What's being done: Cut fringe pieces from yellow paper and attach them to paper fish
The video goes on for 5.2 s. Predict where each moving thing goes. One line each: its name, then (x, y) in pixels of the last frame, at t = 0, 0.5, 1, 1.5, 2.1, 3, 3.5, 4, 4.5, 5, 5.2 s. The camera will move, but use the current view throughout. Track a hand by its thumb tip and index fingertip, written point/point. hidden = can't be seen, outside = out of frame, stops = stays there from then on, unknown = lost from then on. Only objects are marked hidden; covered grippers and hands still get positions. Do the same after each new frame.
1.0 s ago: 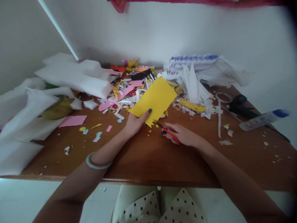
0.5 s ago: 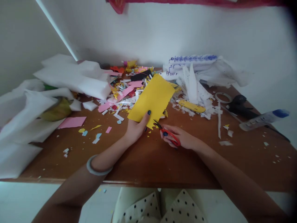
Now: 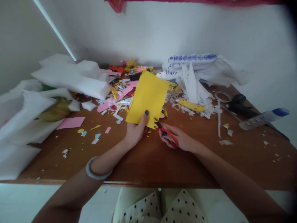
yellow paper sheet: (149, 99) (147, 109) (146, 110) (144, 108) (142, 109) (144, 112) (147, 112) (145, 115) (146, 117) (145, 114) (145, 114)
red-handled scissors: (166, 133) (171, 129) (174, 132) (173, 131) (173, 131) (173, 133) (174, 133) (171, 135) (172, 137) (175, 134) (174, 134)
left hand: (148, 111)/(148, 114) (149, 111)/(148, 107) (152, 115)/(146, 106) (149, 112)/(143, 106) (151, 110)/(144, 105) (154, 117)/(151, 124) (156, 117)/(153, 123) (155, 119)/(151, 134) (157, 121)/(150, 139) (157, 119)/(150, 131) (156, 119)/(150, 128)
right hand: (160, 132)/(163, 136) (171, 131)/(172, 130) (168, 133)/(173, 135) (167, 133)/(168, 134) (167, 130)/(165, 132) (168, 127)/(163, 129) (171, 128)/(165, 133) (165, 131)/(161, 130) (167, 131)/(159, 129) (172, 132)/(167, 133) (171, 132)/(166, 134)

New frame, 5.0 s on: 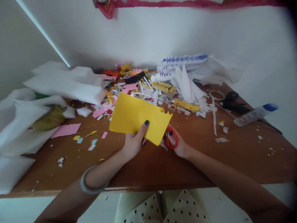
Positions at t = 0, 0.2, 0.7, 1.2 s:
right hand: (167, 134)/(163, 135) (167, 134)/(163, 136) (166, 134)/(162, 135) (164, 133)/(156, 129)

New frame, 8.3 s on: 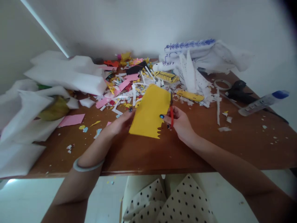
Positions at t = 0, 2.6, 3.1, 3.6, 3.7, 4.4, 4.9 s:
yellow paper sheet: (150, 112) hidden hidden (147, 99) (147, 100) (146, 98) (146, 96)
red-handled scissors: (172, 113) (165, 127) (163, 131) stops
right hand: (159, 118)/(167, 115) (162, 129)/(161, 132) (156, 135)/(159, 137) (157, 135)/(160, 136) (157, 135)/(159, 136) (156, 135)/(161, 135) (156, 132)/(161, 133)

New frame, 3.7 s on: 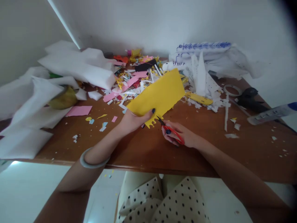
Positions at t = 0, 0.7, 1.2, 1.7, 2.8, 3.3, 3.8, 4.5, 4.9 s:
yellow paper sheet: (157, 97) (156, 95) (157, 94) (151, 105) (150, 106) (149, 104) (147, 102) (145, 102) (144, 103)
left hand: (155, 111)/(151, 104) (156, 109)/(151, 106) (155, 107)/(150, 108) (150, 110)/(148, 109) (151, 107)/(149, 106) (150, 104)/(148, 105) (157, 111)/(153, 103) stops
right hand: (164, 134)/(166, 135) (163, 134)/(167, 135) (163, 131)/(168, 133) (167, 133)/(169, 132) (168, 135)/(170, 138) (168, 133)/(168, 136) (173, 131)/(170, 137) (167, 126)/(166, 131) (166, 128)/(164, 132)

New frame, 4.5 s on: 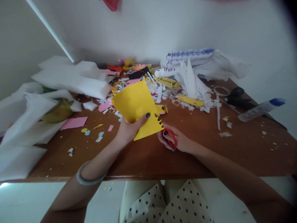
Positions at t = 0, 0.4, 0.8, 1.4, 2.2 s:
yellow paper sheet: (139, 110) (139, 111) (147, 108) (151, 126) (152, 123)
red-handled scissors: (169, 136) (169, 137) (176, 127) (181, 131) (177, 133)
left hand: (151, 115)/(146, 110) (152, 116)/(147, 111) (135, 105)/(136, 100) (146, 117)/(144, 114) (145, 113)/(142, 113)
right hand: (161, 132)/(162, 136) (161, 133)/(160, 137) (165, 125)/(166, 128) (170, 128)/(169, 134) (163, 132)/(158, 127)

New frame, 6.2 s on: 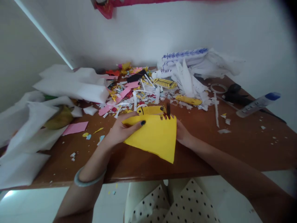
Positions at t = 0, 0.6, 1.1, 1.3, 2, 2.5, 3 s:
yellow paper sheet: (153, 136) (155, 137) (125, 119) (137, 126) (155, 115) (147, 112) (144, 114)
red-handled scissors: (168, 113) (177, 114) (168, 118) (170, 116) (176, 114) (172, 117) (164, 136)
left hand: (143, 122)/(138, 122) (146, 126)/(146, 119) (128, 112)/(129, 111) (136, 118)/(135, 116) (144, 117)/(147, 117) (146, 115)/(143, 115) (141, 120)/(139, 119)
right hand: (162, 128)/(165, 124) (164, 122)/(171, 116) (164, 122)/(168, 119) (163, 119)/(168, 116) (164, 117)/(171, 117) (164, 116)/(167, 119) (158, 140)/(164, 142)

